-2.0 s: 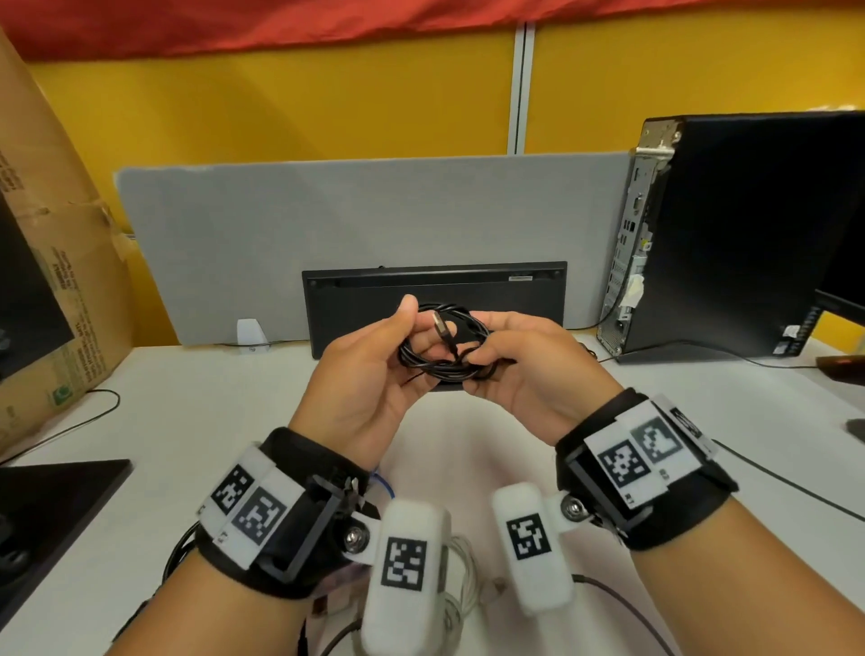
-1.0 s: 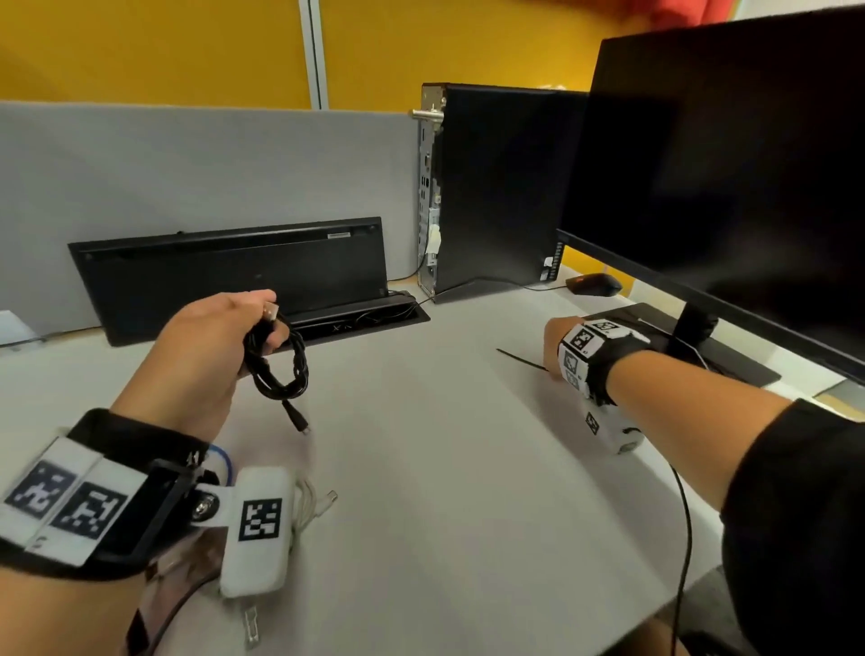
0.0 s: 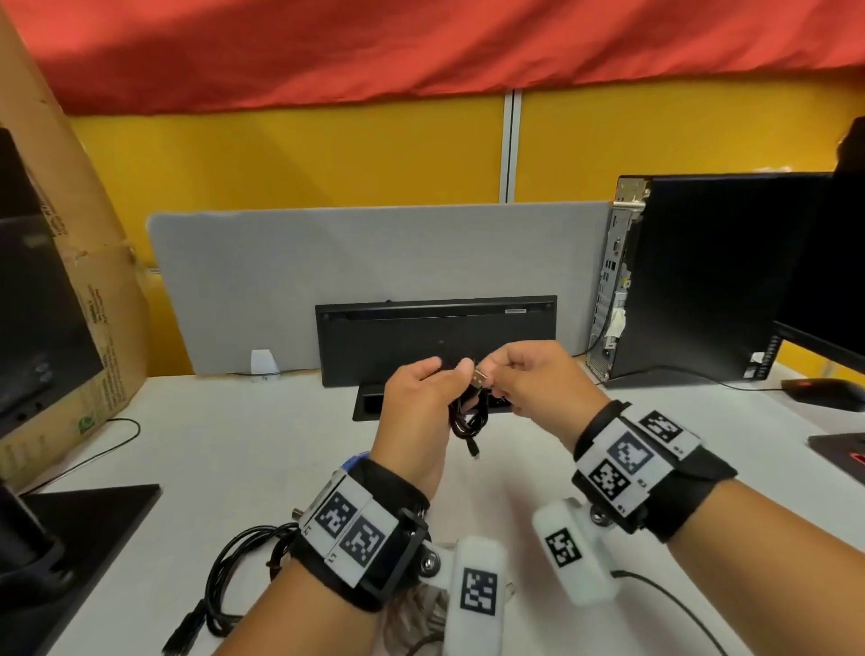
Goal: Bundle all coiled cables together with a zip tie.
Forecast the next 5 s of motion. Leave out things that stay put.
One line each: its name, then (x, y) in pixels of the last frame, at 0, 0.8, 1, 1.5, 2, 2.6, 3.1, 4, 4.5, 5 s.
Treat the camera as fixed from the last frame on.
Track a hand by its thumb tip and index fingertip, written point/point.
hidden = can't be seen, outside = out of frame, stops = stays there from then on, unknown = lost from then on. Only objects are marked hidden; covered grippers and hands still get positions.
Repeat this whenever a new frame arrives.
small black coiled cable: (468, 408) (401, 397) (420, 404) (488, 450) (476, 471) (521, 477) (535, 474) (534, 469) (516, 464) (519, 456)
black zip tie: (504, 374) (430, 375) (501, 380) (467, 416) (471, 435) (517, 454) (545, 453) (568, 430) (551, 440) (554, 407)
blue coiled cable: (354, 463) (354, 463) (354, 463) (354, 463) (354, 463) (370, 491) (387, 413) (482, 397) (484, 391) (503, 445)
left hand: (461, 366)/(448, 361) (371, 355)/(388, 361) (405, 359)/(422, 368) (441, 360)/(451, 365) (458, 364)/(465, 365) (412, 439)/(372, 472) (405, 383)/(384, 401) (447, 358)/(465, 390) (453, 344)/(465, 358) (478, 333)/(484, 340)
right hand: (491, 372)/(478, 383) (550, 391)/(541, 394) (560, 337)/(554, 344) (466, 371)/(464, 374) (463, 377)/(455, 376) (465, 399)/(469, 414) (476, 415)/(491, 439) (485, 379)/(489, 401) (489, 371)/(488, 381) (490, 348)/(488, 344)

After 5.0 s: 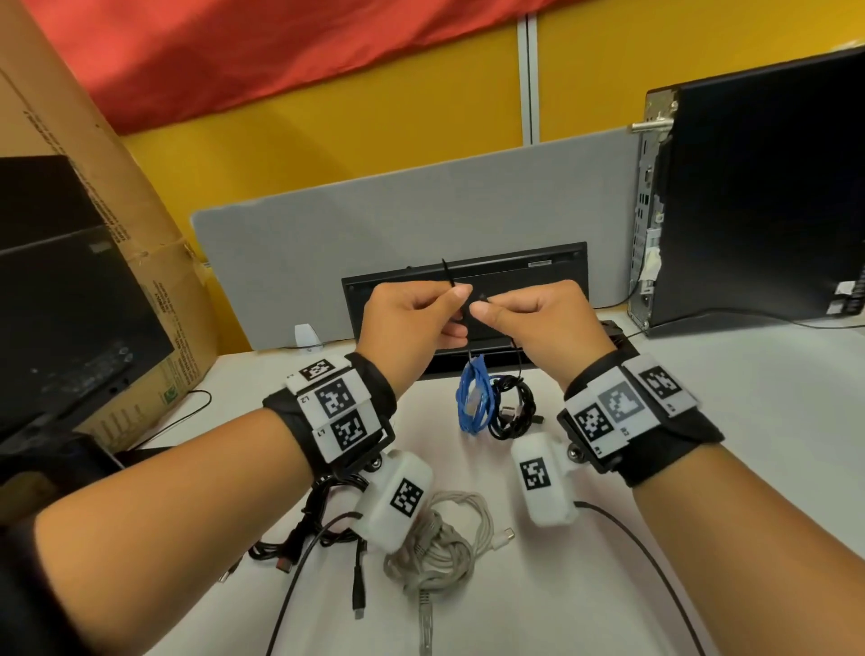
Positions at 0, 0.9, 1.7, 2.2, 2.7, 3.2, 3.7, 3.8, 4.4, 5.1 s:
small black coiled cable: (511, 407) (516, 427) (534, 421) (528, 418) (513, 421) (503, 425) (518, 418) (517, 418) (522, 416) (540, 417)
black zip tie: (469, 349) (476, 396) (497, 391) (485, 377) (449, 382) (455, 368) (478, 370) (477, 371) (483, 370) (501, 373)
blue coiled cable: (474, 395) (468, 462) (497, 444) (490, 429) (474, 430) (468, 447) (478, 458) (476, 458) (485, 446) (489, 420)
black coiled USB cable: (349, 521) (342, 506) (448, 344) (454, 359) (459, 418) (451, 427) (474, 433) (473, 433) (479, 432) (493, 433)
grey coiled cable: (430, 553) (430, 553) (430, 553) (430, 553) (430, 553) (430, 553) (430, 553) (420, 564) (405, 432) (457, 313)
left hand: (461, 287)/(471, 294) (356, 490)/(364, 472) (437, 333)/(424, 336) (440, 330)/(455, 347) (430, 315)/(437, 328) (460, 322)/(467, 312) (435, 528)/(403, 524) (438, 522)/(407, 518) (413, 413)/(401, 416) (448, 300)/(451, 297)
right hand: (475, 302)/(476, 298) (445, 366)/(451, 381) (461, 358)/(473, 382) (460, 344)/(465, 361) (472, 323)/(478, 339) (460, 334)/(456, 338) (469, 331)/(470, 343) (470, 331)/(472, 344) (471, 335)/(478, 350) (481, 344)/(491, 369)

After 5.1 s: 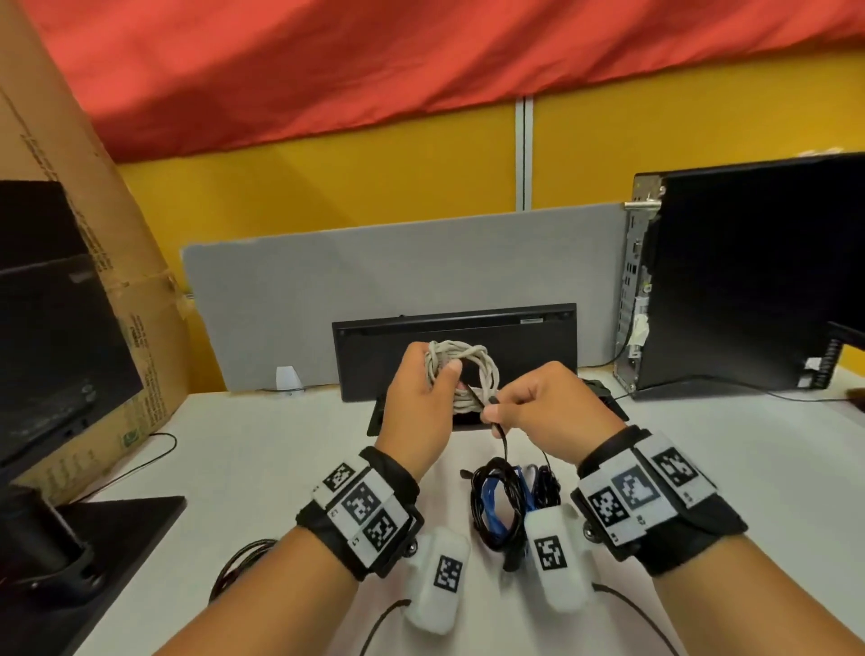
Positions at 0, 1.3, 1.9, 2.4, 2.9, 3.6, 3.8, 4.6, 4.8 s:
small black coiled cable: (543, 488) (511, 483) (511, 487) (488, 494) (521, 480) (518, 483) stops
black zip tie: (503, 438) (452, 394) (464, 420) (448, 429) (486, 425) (485, 431) (483, 433) (483, 439) (487, 446)
blue coiled cable: (506, 500) (491, 495) (492, 502) (472, 513) (515, 502) (510, 509) (508, 510) (512, 510) (498, 504)
black coiled USB cable: (496, 505) (470, 491) (474, 513) (457, 521) (500, 519) (490, 520) (489, 520) (495, 530) (501, 534)
grey coiled cable: (462, 375) (453, 423) (459, 476) (438, 491) (477, 484) (471, 485) (470, 486) (471, 495) (478, 503)
white coiled USB cable: (451, 604) (451, 604) (451, 604) (451, 604) (451, 604) (451, 604) (428, 512) (433, 392) (447, 385)
left hand: (450, 358)/(454, 356) (446, 378)/(454, 390) (468, 373)/(475, 378) (460, 376)/(471, 375) (419, 406)/(398, 420) (421, 527)/(405, 498) (422, 544)/(403, 522) (423, 360)/(440, 368) (439, 356)/(454, 354)
right hand: (483, 407)/(493, 434) (479, 393)/(477, 407) (469, 394)/(461, 396) (456, 408)/(452, 422) (484, 388)/(485, 404) (482, 394)/(486, 411) (479, 394)/(483, 410) (467, 408)/(475, 431) (461, 417)/(475, 444)

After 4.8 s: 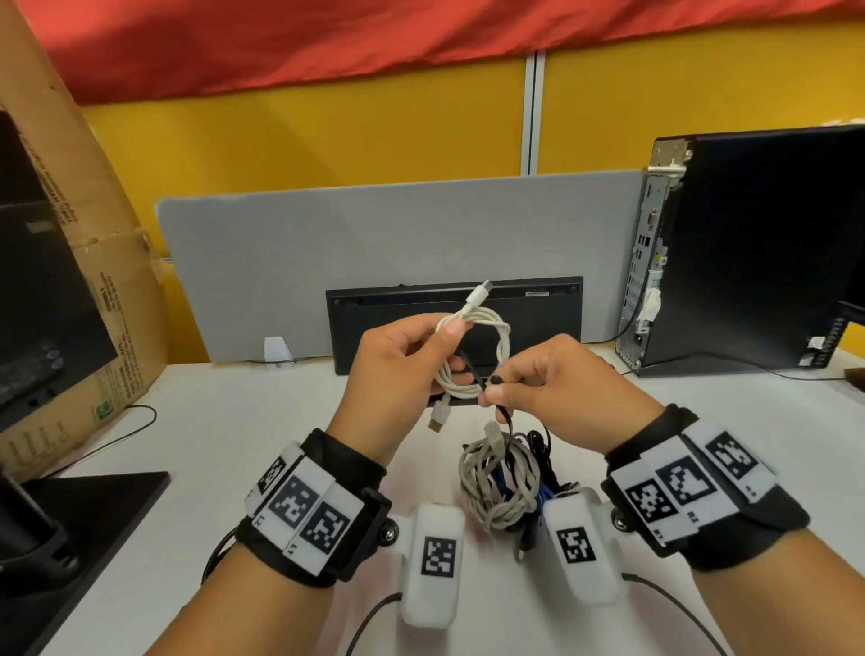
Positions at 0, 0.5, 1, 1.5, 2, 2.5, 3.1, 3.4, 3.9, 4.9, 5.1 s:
small black coiled cable: (538, 460) (541, 462) (515, 455) (545, 458) (534, 465) (532, 474) (557, 458) (557, 458) (552, 447) (544, 431) (551, 408)
black zip tie: (508, 419) (504, 409) (446, 385) (481, 400) (489, 416) (488, 431) (516, 419) (512, 418) (488, 398) (441, 360) (466, 367)
blue coiled cable: (520, 480) (536, 481) (489, 464) (526, 479) (527, 490) (528, 505) (546, 467) (533, 464) (548, 472) (528, 446) (538, 420)
black coiled USB cable: (524, 511) (515, 491) (471, 471) (514, 503) (517, 511) (522, 528) hidden hidden hidden (517, 472) (529, 444)
grey coiled cable: (499, 479) (495, 474) (454, 457) (491, 475) (489, 486) (487, 500) (514, 492) (512, 486) (501, 471) (488, 455) (503, 435)
white coiled USB cable: (472, 352) (480, 386) (446, 430) (476, 453) (469, 470) (470, 493) (501, 480) (496, 463) (485, 453) (471, 442) (481, 429)
thick black coiled cable: (220, 555) (220, 555) (220, 555) (220, 555) (220, 555) (255, 579) (461, 351) (512, 350) (499, 370) (491, 399) (484, 386)
left hand: (459, 322)/(474, 320) (479, 349)/(471, 328) (442, 328)/(449, 334) (478, 349)/(481, 348) (421, 388)/(426, 394) (260, 544)/(260, 509) (441, 324)/(436, 337) (507, 346)/(511, 346) (486, 324)/(480, 301) (439, 307)/(444, 311) (434, 306)/(450, 310)
right hand: (480, 389)/(495, 417) (488, 367)/(483, 382) (514, 349)/(515, 361) (488, 362)/(483, 359) (474, 373)/(478, 392) (470, 383)/(477, 403) (490, 377)/(512, 408) (495, 375)/(508, 403) (494, 360)/(497, 382) (543, 319)/(530, 326) (573, 292)/(559, 288)

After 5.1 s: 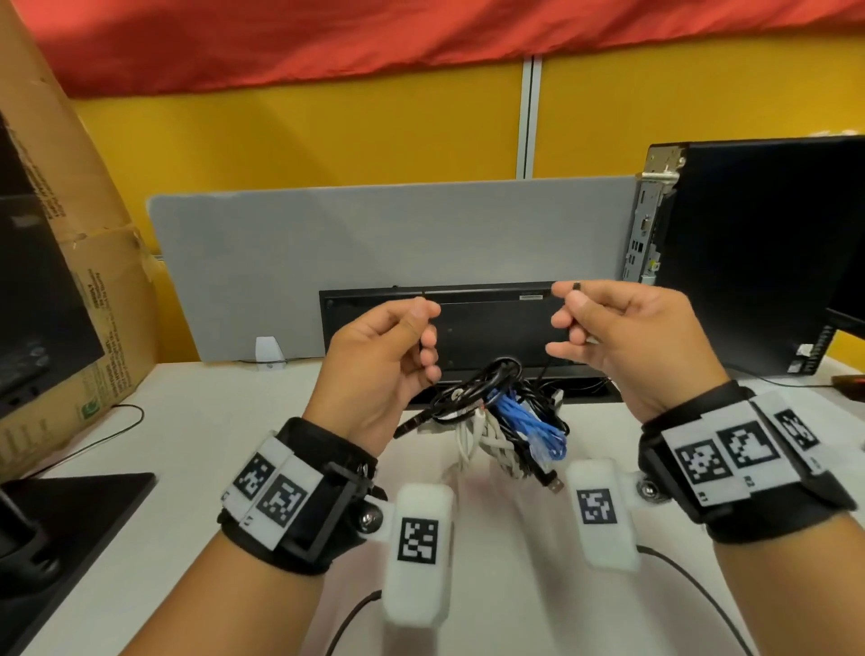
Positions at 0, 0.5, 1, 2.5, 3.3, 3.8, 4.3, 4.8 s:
small black coiled cable: (543, 413) (537, 441) (527, 450) (518, 479) (509, 487) (522, 488) (520, 478) (533, 465)
black zip tie: (458, 370) (526, 392) (515, 398) (513, 424) (492, 393) (532, 367) (491, 339) (461, 339)
blue coiled cable: (530, 425) (524, 457) (514, 466) (496, 492) (489, 501) (509, 506) (488, 492) (512, 479)
black coiled USB cable: (520, 449) (508, 474) (503, 487) (477, 488) (468, 510) (493, 520) (464, 480) (492, 490)
grey coiled cable: (495, 440) (481, 472) (469, 472) (450, 481) (449, 503) (473, 503) (452, 473) (473, 481)
white coiled USB cable: (473, 433) (460, 461) (448, 465) (435, 479) (435, 490) (459, 486) (446, 460) (458, 463)
thick black coiled cable: (476, 391) (462, 419) (459, 425) (469, 457) (449, 471) (477, 464) (479, 440) (478, 435)
left hand: (427, 309)/(443, 313) (463, 324)/(474, 348) (476, 323)/(499, 344) (484, 358)/(490, 369) (485, 392)/(485, 395) (487, 425)/(485, 432) (462, 405)/(466, 415) (464, 409)/(459, 427)
right hand: (566, 296)/(552, 293) (519, 317)/(513, 310) (503, 335)/(498, 322) (498, 357)/(497, 367) (531, 344)/(536, 362) (598, 308)/(601, 315) (561, 303)/(550, 325) (499, 377)/(499, 394)

